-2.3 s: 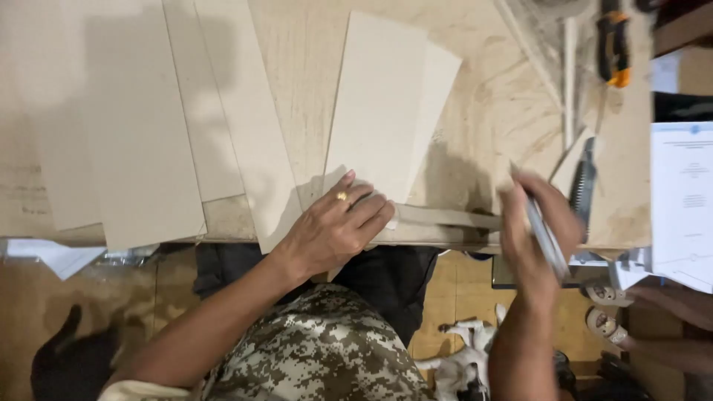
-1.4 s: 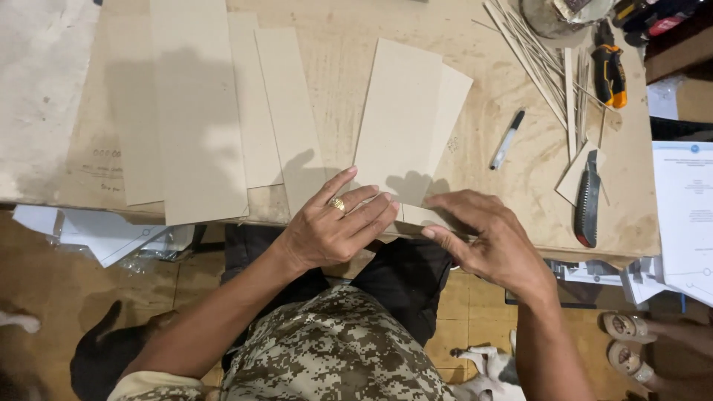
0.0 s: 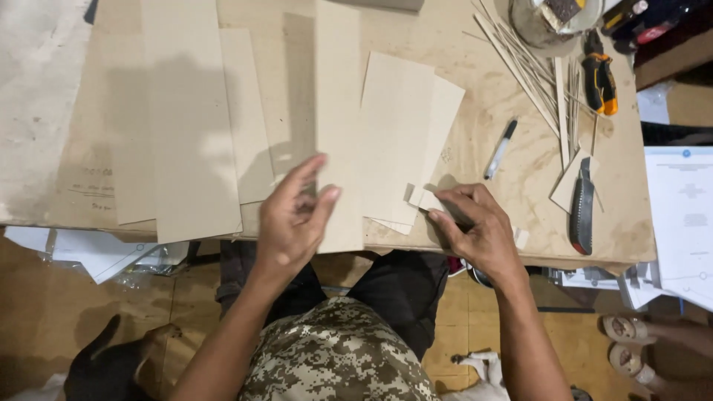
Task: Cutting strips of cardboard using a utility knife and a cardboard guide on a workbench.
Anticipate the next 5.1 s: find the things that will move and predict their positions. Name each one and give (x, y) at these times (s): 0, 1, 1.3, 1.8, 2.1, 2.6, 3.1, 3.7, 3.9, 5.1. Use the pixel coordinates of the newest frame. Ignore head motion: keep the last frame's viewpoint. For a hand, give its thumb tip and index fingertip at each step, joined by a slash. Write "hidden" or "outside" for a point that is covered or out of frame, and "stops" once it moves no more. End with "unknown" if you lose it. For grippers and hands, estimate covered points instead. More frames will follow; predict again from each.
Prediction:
long cardboard guide strip: (339, 125) (378, 133) (381, 132) (389, 129) (392, 128) stops
small marked cardboard measuring strip: (468, 218) (470, 205) stops
left hand: (336, 192)/(321, 154) (383, 205)/(368, 168) (387, 244)/(393, 204) (380, 236)/(390, 209) (387, 232)/(396, 206) (386, 232)/(399, 206) stops
right hand: (429, 215)/(435, 194) (427, 210)/(424, 195) (429, 209)/(426, 195) (429, 209)/(424, 196) stops

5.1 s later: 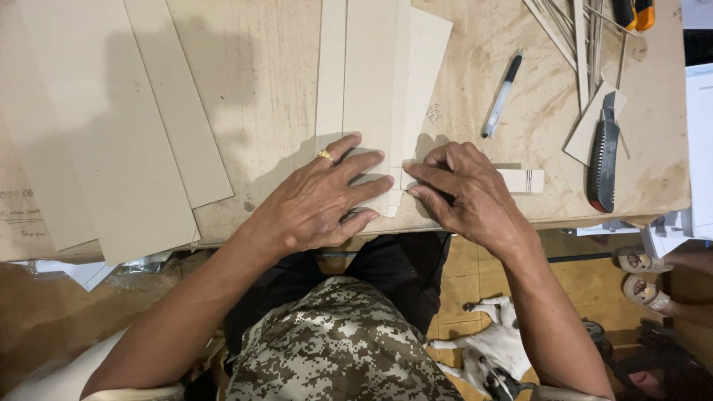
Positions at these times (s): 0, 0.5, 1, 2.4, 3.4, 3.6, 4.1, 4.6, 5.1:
small marked cardboard measuring strip: (468, 179) (468, 179) (468, 180) (509, 123) (478, 6) stops
left hand: (368, 215)/(385, 187) (370, 217)/(385, 189) (368, 216)/(385, 189) (365, 182)/(386, 124) (371, 186)/(386, 103) (371, 184)/(390, 107) (373, 190)/(392, 99) (371, 192)/(388, 104) (372, 192)/(387, 106)
right hand: (409, 188)/(405, 171) (410, 187)/(406, 171) (408, 188)/(406, 173) (458, 131)/(452, 107) (424, 25)/(418, 5) stops

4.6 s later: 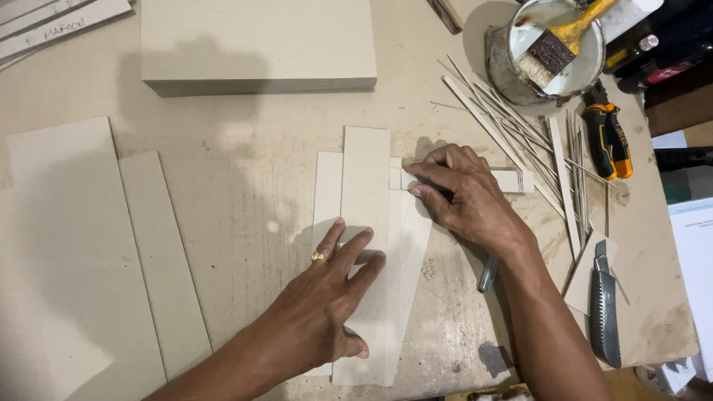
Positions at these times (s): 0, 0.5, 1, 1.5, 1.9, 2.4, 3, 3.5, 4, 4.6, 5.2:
small marked cardboard measuring strip: (462, 179) (464, 181) (464, 182) (463, 182) (462, 182) (462, 182) (463, 182) (462, 182) (462, 183) (467, 359) (465, 366)
left hand: (363, 358)/(378, 267) (364, 356)/(378, 266) (363, 356)/(378, 262) (362, 356)/(379, 266) (364, 359)/(382, 266) (363, 358)/(380, 265) (363, 357)/(379, 261) (363, 358)/(379, 262) (363, 353)/(378, 258) (359, 357)/(380, 266) (380, 356)/(377, 268)
right hand: (413, 191)/(405, 167) (413, 193)/(405, 170) (413, 194)/(406, 170) (412, 194)/(406, 169) (413, 193)/(406, 168) (414, 194)/(406, 169) (413, 194)/(406, 169) (413, 194)/(404, 169) (411, 194)/(403, 170) (419, 375)/(409, 344) (407, 373)/(400, 344)

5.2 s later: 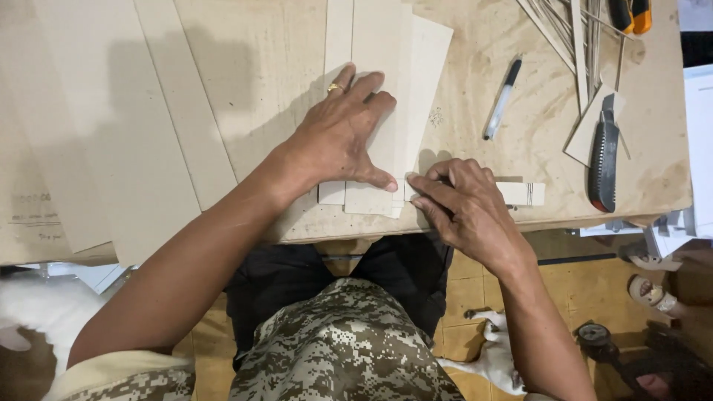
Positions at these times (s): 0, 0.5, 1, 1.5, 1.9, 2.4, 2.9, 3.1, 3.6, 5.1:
left hand: (391, 194)/(388, 114) (391, 196)/(389, 112) (390, 196)/(390, 111) (390, 196)/(392, 110) (381, 210)/(393, 107) (376, 229)/(393, 103) (378, 228)/(393, 104) (378, 229)/(393, 103) (377, 230)/(392, 105) (389, 199)/(392, 112)

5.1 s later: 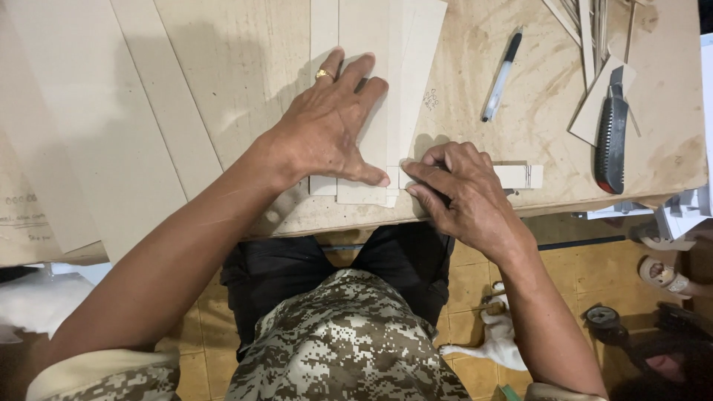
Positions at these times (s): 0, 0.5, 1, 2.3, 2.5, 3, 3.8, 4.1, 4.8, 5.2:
small marked cardboard measuring strip: (466, 177) (464, 176) (465, 175) outside outside outside outside outside outside outside
black and red utility knife: (610, 133) (610, 133) (610, 133) (610, 133) (610, 133) (610, 133) (610, 133) (610, 133) (610, 133) (615, 111)
left hand: (382, 188)/(383, 96) (382, 187)/(381, 92) (384, 186)/(381, 95) (380, 167)/(379, 62) (380, 169)/(379, 61) (383, 173)/(380, 62) (382, 171)/(379, 58) (383, 173)/(380, 61) (383, 177)/(388, 20) (361, 154)/(376, 59)
right hand: (411, 191)/(402, 166) (410, 192)/(403, 166) (409, 190)/(403, 165) (415, 3)/outside (417, 6)/outside (416, 6)/outside (417, 3)/outside (417, 3)/outside outside (602, 120)/(635, 101)

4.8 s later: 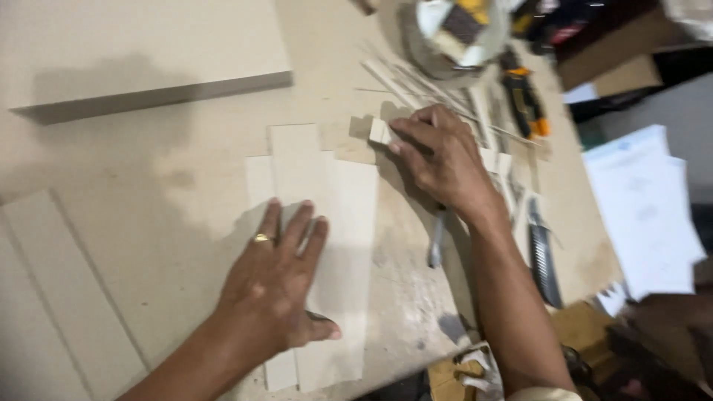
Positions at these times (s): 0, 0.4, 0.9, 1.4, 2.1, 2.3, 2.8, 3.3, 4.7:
black and red utility knife: (543, 254) (540, 237) (526, 289) (348, 213) (334, 193) (331, 195) (353, 349) outside (329, 199)
left hand: (343, 336)/(325, 220) (317, 319)/(318, 221) (324, 339)/(315, 224) (328, 355)/(317, 221) (326, 356)/(313, 221) (322, 351)/(316, 222) (337, 341)/(320, 208) (331, 346)/(317, 206) (326, 359)/(313, 225)
right hand: (393, 144)/(393, 122) (532, 249)/(553, 227) (523, 312)/(549, 268) (346, 240)/(359, 194) (339, 218)/(342, 177) (333, 222)/(337, 179) (362, 384)/(358, 333) outside (335, 223)/(336, 181)

